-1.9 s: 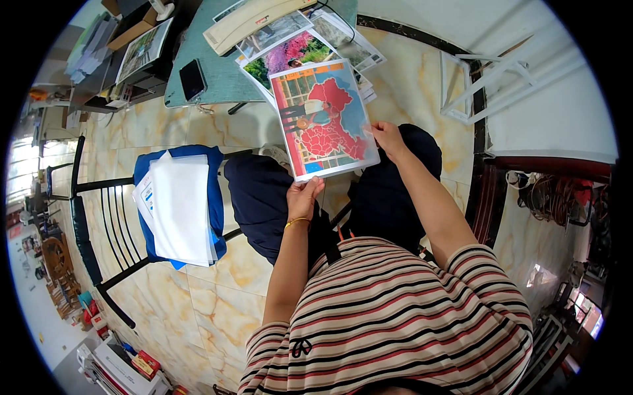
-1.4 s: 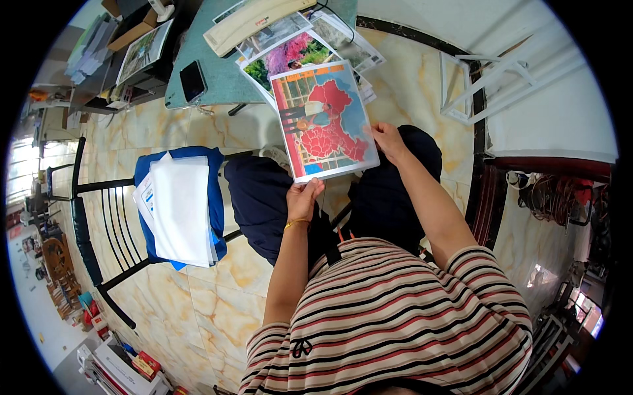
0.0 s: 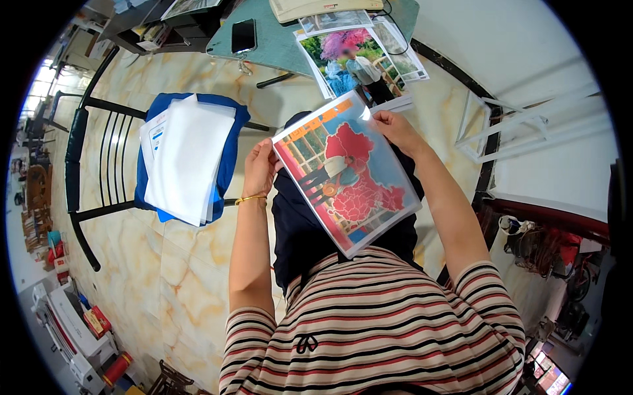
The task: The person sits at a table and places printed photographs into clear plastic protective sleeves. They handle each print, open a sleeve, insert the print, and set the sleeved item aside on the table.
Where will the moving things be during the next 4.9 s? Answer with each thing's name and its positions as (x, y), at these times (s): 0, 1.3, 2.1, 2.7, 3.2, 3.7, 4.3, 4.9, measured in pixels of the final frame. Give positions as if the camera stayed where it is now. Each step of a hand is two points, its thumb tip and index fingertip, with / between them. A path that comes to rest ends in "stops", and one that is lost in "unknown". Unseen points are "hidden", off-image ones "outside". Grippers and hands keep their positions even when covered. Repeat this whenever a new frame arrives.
left hand: (267, 142)/(276, 141) (280, 141)/(283, 144) (280, 140)/(282, 145) (279, 141)/(281, 146) (278, 144)/(282, 146) stops
right hand: (368, 123)/(367, 125) (383, 120)/(380, 124) stops

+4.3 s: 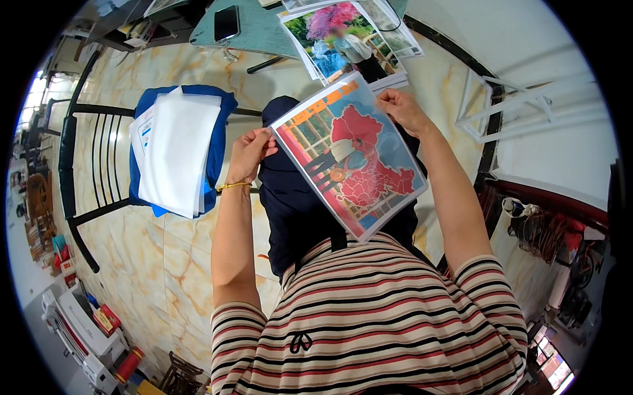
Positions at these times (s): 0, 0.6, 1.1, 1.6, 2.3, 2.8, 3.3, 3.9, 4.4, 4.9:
red map photo in clear plastic sleeve: (350, 155) (347, 154) (345, 155) (332, 151) (337, 148) (334, 150) stops
left hand: (268, 130)/(271, 133) (263, 132)/(270, 134) (263, 133)/(269, 133) (260, 117)/(259, 120) (271, 122)/(271, 116) (270, 120)/(272, 115) (270, 120)/(270, 116) (265, 107)/(260, 100) (329, 75)/(324, 76) (335, 73)/(328, 74)
right hand: (375, 103)/(374, 104) (372, 102)/(373, 104) (370, 102)/(372, 105) (367, 96)/(364, 105) (371, 90)/(363, 99) (362, 105)/(361, 106) (363, 104)/(360, 105) (356, 91)/(354, 93) stops

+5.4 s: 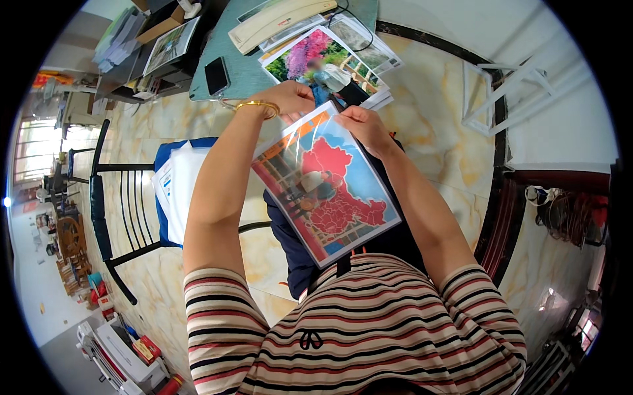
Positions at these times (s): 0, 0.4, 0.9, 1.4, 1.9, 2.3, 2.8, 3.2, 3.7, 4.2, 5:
red map photo in clear plastic sleeve: (326, 186) (324, 185) (329, 178) (352, 159) (374, 140) (338, 107) (337, 109) (338, 107) (344, 101) (348, 109) (349, 112)
left hand: (315, 108)/(311, 109) (288, 133)/(284, 134) (294, 121)/(291, 123) (313, 169)/(316, 169) (326, 181)/(331, 176) (320, 157)/(319, 153) (320, 163)/(320, 159) (322, 160)/(320, 155) (306, 184)/(308, 176) (281, 74)/(293, 67) (315, 76)/(321, 78)
right hand: (337, 119)/(338, 124) (342, 115)/(341, 122) (330, 101)/(336, 98) (398, 96)/(400, 94) (427, 104)/(426, 103) (378, 136)/(379, 125) (385, 146)/(380, 142) (379, 147)/(375, 149) (394, 136)/(390, 131) (421, 154)/(416, 146) (398, 116)/(393, 104)

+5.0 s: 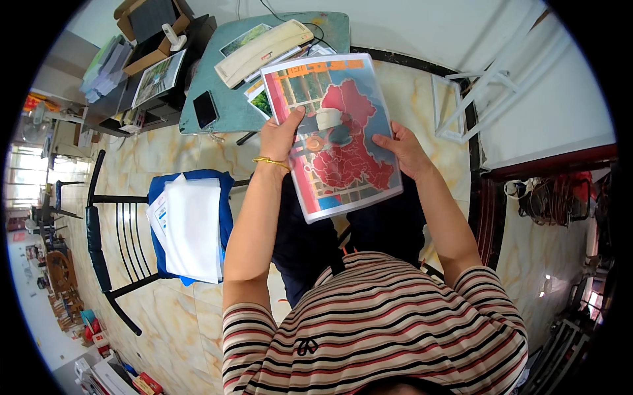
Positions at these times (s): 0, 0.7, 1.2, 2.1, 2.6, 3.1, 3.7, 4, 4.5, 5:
red map photo in clear plastic sleeve: (333, 138) (333, 146) (336, 158) (336, 159) (335, 157) (331, 153) (326, 159) (321, 171) (323, 184) (348, 193)
left hand: (302, 108)/(307, 109) (313, 164)/(319, 163) (308, 183)/(320, 183) (306, 193)/(321, 189) (315, 202)/(319, 189) (313, 197)/(321, 188) (243, 153)/(233, 139) (275, 121)/(275, 123) (278, 117)/(273, 119) (284, 144)/(292, 146)
right hand: (376, 137)/(370, 126) (371, 139)/(366, 137) (370, 155)/(367, 154) (376, 156)/(367, 157) (377, 161)/(369, 163) (373, 175)/(368, 171) (396, 172)/(386, 159) (403, 172)/(392, 162) (403, 177)/(390, 167) (419, 171)/(408, 163)

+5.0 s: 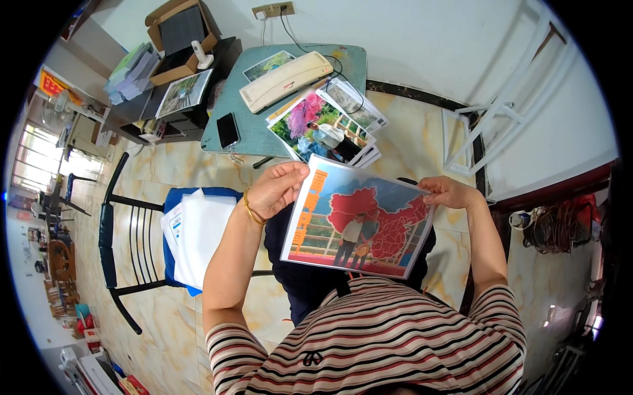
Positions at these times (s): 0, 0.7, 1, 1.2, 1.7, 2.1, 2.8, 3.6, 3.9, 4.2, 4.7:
red map photo in clear plastic sleeve: (358, 219) (370, 238) (362, 236) (361, 238) (360, 238) (359, 237) (345, 221) (344, 165) (332, 163) (313, 157) (327, 165)
left hand: (304, 170)/(311, 173) (324, 210)/(326, 213) (310, 200)/(305, 201) (310, 209)/(310, 211) (314, 209)/(314, 213) (312, 207)/(309, 205) (309, 208)/(315, 206) (312, 227)/(318, 219) (303, 221)/(306, 212) (290, 216)/(292, 206) (310, 216)/(313, 207)
right hand: (425, 202)/(415, 195) (423, 213)/(415, 210) (417, 215)/(410, 210) (402, 215)/(397, 207) (333, 220)/(333, 207) (320, 206)/(322, 202) (324, 169)/(322, 171) (402, 100)/(394, 100) (378, 128)/(375, 127) (359, 164)/(356, 162) (365, 194)/(363, 189)

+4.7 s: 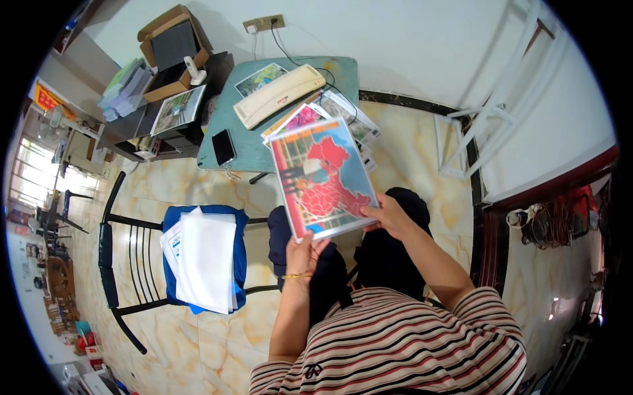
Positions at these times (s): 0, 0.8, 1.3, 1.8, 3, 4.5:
red map photo in clear plastic sleeve: (323, 180) (345, 177) (335, 169) (316, 159) (314, 139) (309, 137)
left hand: (310, 231)/(311, 222) (290, 222)/(300, 215) (281, 176)/(290, 169) (278, 157)/(286, 151) (282, 146)/(283, 141) (234, 163)/(212, 160)
right hand: (364, 206)/(361, 201) (391, 215)/(386, 206) (396, 194)/(387, 185) (353, 120)/(347, 109) (341, 135)/(343, 132) (339, 130)/(340, 123)

